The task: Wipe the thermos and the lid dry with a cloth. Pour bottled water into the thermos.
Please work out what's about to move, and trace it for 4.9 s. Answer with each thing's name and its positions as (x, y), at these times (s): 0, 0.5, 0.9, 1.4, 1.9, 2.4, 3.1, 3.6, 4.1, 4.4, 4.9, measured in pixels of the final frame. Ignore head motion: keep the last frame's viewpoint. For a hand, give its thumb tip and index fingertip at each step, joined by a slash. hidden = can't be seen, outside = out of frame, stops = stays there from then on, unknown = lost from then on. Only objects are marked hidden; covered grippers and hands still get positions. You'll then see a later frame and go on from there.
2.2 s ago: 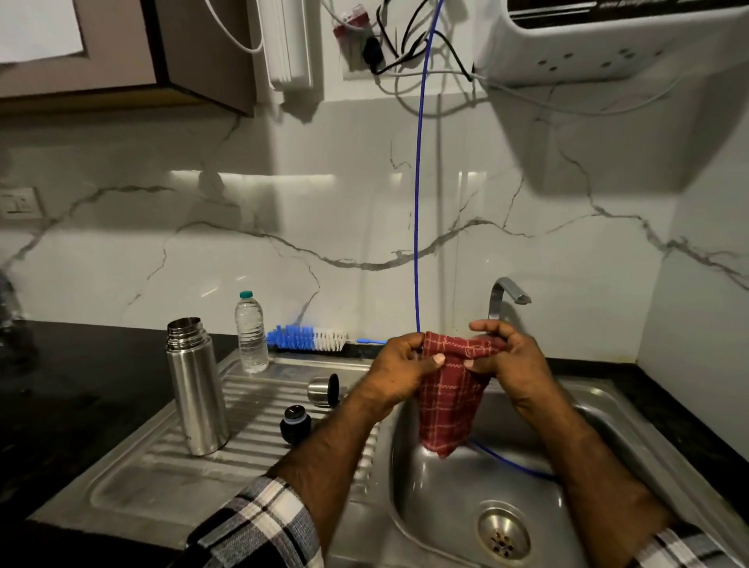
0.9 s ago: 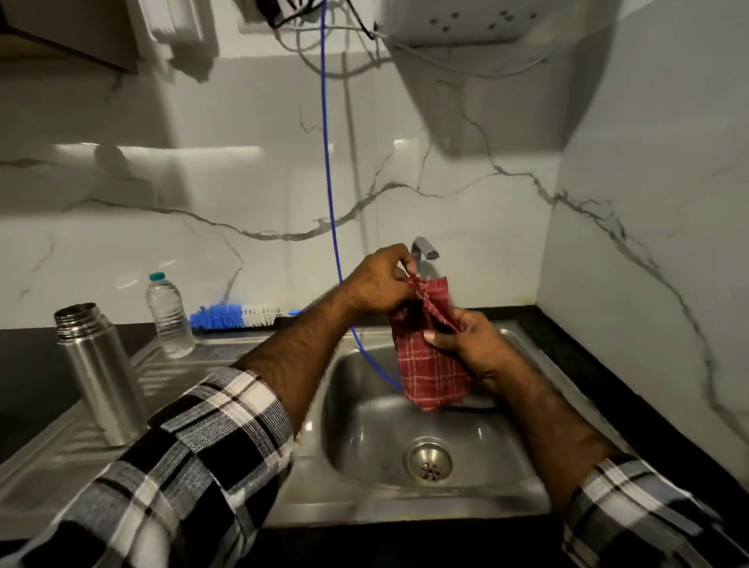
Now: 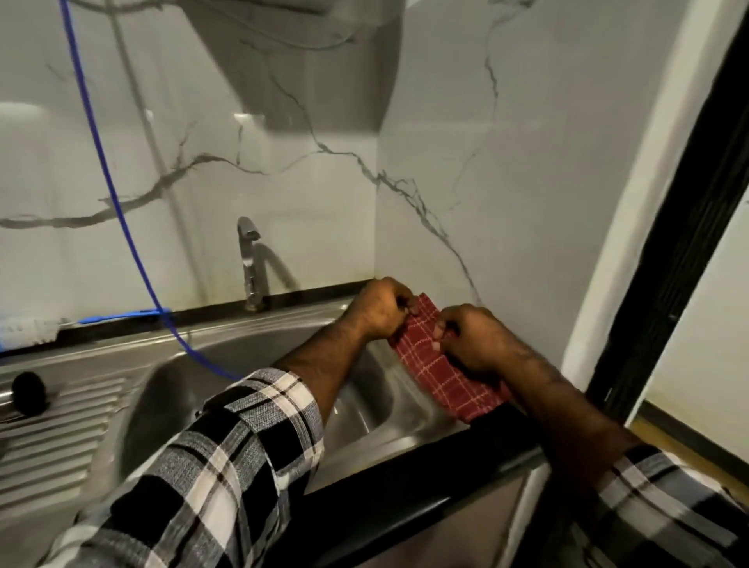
red checked cloth: (445, 365) (423, 367) hidden hidden hidden hidden hidden hidden hidden hidden hidden
clear plastic water bottle: outside outside outside outside outside outside outside (8, 395) outside outside outside
left hand: (401, 311)/(413, 313) (413, 349)/(423, 332) (339, 334)/(339, 327) (95, 390)/(86, 384) outside outside outside (49, 370)/outside (36, 386)/outside (16, 391)/outside outside
right hand: (436, 344)/(440, 339) (431, 367)/(434, 343) (367, 337)/(371, 335) (167, 382)/(158, 376) (28, 354)/(33, 347) (21, 327)/(26, 330) outside outside outside outside outside

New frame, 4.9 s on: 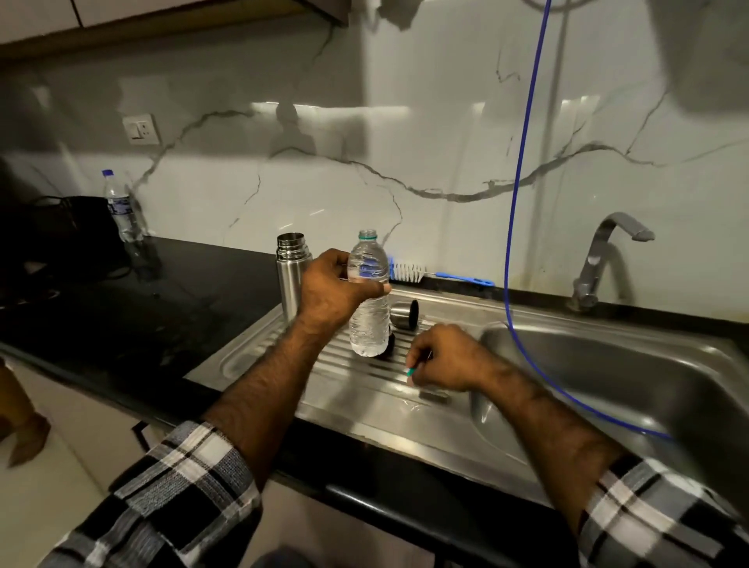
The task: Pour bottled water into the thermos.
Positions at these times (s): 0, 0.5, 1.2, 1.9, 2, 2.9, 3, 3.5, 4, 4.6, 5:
clear plastic water bottle: (369, 296) (390, 294) (427, 300) (524, 281) (554, 280) (644, 318) (644, 314) (657, 295) (662, 286) (658, 280) (660, 276)
teal bottle cap: (411, 372) (409, 402) stops
steel thermos: (294, 286) (294, 286) (299, 293) (376, 271) (428, 280) (545, 339) (544, 341) (545, 339) stops
left hand: (387, 291)/(358, 270) (410, 285)/(380, 264) (321, 277)/(274, 279) (400, 278)/(371, 259) (454, 290)/(423, 269) (583, 353)/(543, 312) (581, 354)/(540, 313) (581, 350)/(538, 311) stops
right hand: (416, 380)/(411, 371) (392, 350)/(412, 314) (400, 323)/(418, 301) (497, 308)/(516, 280) (526, 308)/(545, 279) (625, 355)/(643, 308) (630, 354)/(646, 303) (658, 333)/(657, 279) (672, 321)/(658, 269) (662, 309)/(655, 264) (643, 302)/(651, 256)

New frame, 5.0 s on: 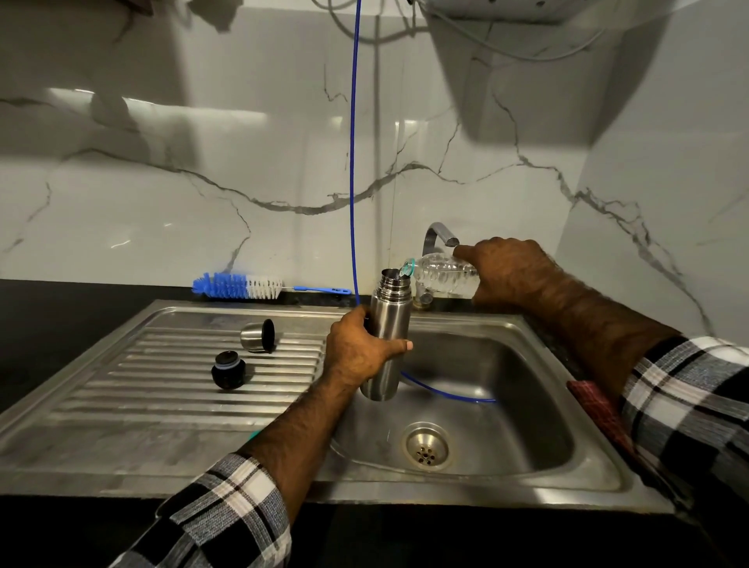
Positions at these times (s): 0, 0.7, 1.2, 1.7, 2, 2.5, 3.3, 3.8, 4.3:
clear plastic water bottle: (458, 276) (460, 275) (457, 275) (456, 272) (457, 270) (457, 266) (457, 263) (454, 260) (453, 257)
right hand: (449, 299)/(453, 259) (451, 294)/(455, 253) (455, 295)/(453, 249) (465, 295)/(451, 246) (473, 290)/(452, 240) (481, 280)/(456, 239) (484, 273)/(456, 239) (479, 270)/(451, 235) (476, 267)/(447, 233)

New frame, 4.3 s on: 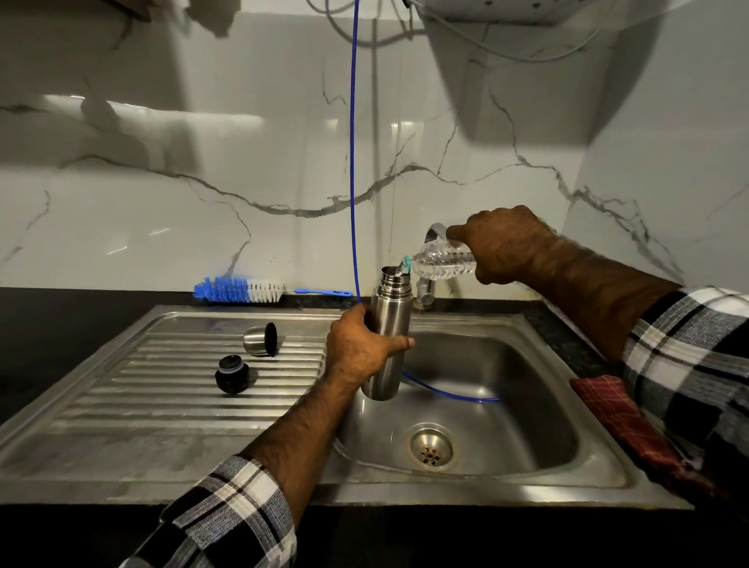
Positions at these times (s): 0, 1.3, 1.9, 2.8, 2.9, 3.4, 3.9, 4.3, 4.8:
clear plastic water bottle: (455, 258) (451, 252) (444, 247) (436, 238) (431, 239) (420, 236) (417, 234) (416, 223) (311, 237)
steel thermos: (389, 334) (389, 335) (386, 335) (388, 339) (388, 340) (387, 340) (384, 339) (375, 338) (237, 289)
left hand: (413, 340)/(376, 315) (413, 340)/(376, 315) (411, 341)/(374, 315) (412, 345)/(377, 319) (412, 346)/(379, 321) (411, 345)/(376, 321) (409, 344)/(373, 319) (401, 342)/(365, 318) (270, 287)/(226, 269)
right hand: (479, 267)/(449, 234) (472, 256)/(444, 225) (464, 252)/(434, 220) (455, 234)/(420, 215) (451, 229)/(416, 214) (449, 221)/(407, 206) (451, 222)/(407, 205) (449, 236)/(412, 194) (305, 280)/(314, 233)

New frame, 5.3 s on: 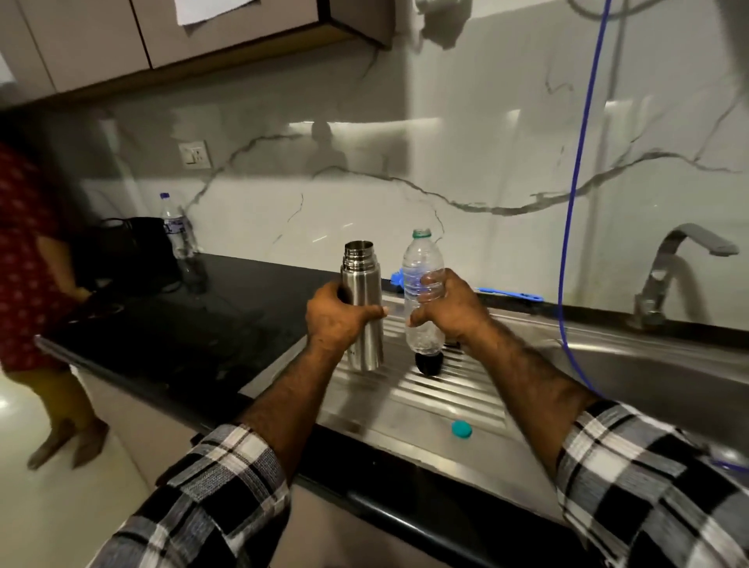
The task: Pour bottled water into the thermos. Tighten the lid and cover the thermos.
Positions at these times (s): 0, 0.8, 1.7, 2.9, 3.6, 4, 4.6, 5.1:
clear plastic water bottle: (424, 293) (460, 296) (425, 334) (527, 358) (507, 347) (443, 285) (414, 274) (412, 275)
teal bottle cap: (461, 429) (461, 429) (460, 429) (576, 307) (480, 260) (437, 240) (407, 242) (407, 239)
left hand: (387, 308)/(355, 295) (370, 287)/(324, 287) (440, 320)/(419, 305) (568, 361)/(556, 324) (547, 345)/(521, 309) (457, 281)/(423, 262) (425, 268)/(398, 260) (417, 274)/(381, 260)
right hand: (406, 325)/(423, 286) (444, 327)/(466, 288) (461, 437)/(454, 418) (574, 301)/(574, 303) (539, 282)/(557, 299) (470, 286)/(477, 293) stops

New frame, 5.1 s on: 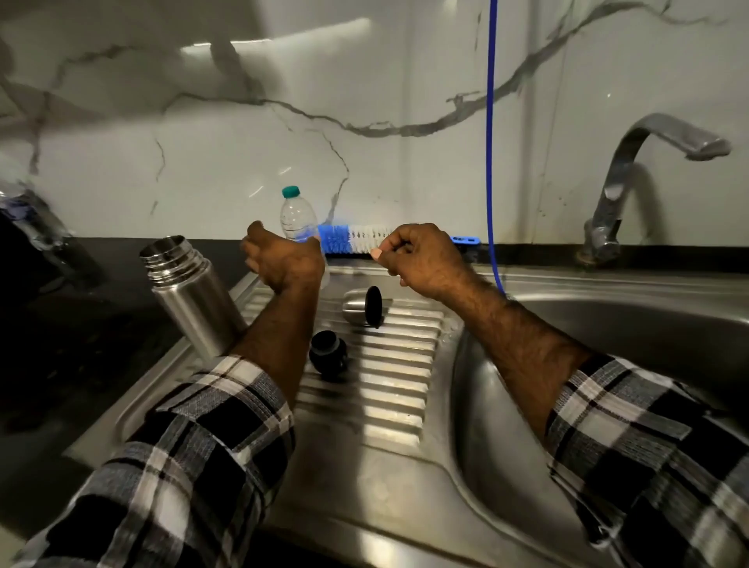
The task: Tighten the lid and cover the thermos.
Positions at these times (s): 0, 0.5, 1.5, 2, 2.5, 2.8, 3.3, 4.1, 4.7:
steel thermos: (195, 302) (195, 302) (267, 308) (462, 286) (454, 298) (461, 303) (508, 327) (545, 342) (542, 349)
black thermos stopper: (328, 353) (328, 353) (413, 289) (625, 313) (621, 257) (594, 304) (619, 170) (567, 216) (572, 226)
left hand: (311, 237)/(259, 226) (264, 305)/(257, 315) (298, 310)/(252, 294) (515, 293)/(447, 266) (499, 305)/(437, 269) (510, 315)/(442, 277) (557, 343)/(491, 292) (600, 353)/(527, 294) (601, 359)/(526, 301)
right hand: (373, 254)/(383, 257) (337, 319)/(335, 318) (396, 312)/(404, 288) (587, 342)/(609, 318) (583, 293)/(624, 263) (562, 334)/(591, 304) (640, 155)/(625, 156) (541, 245)/(539, 184) (547, 204)/(549, 164)

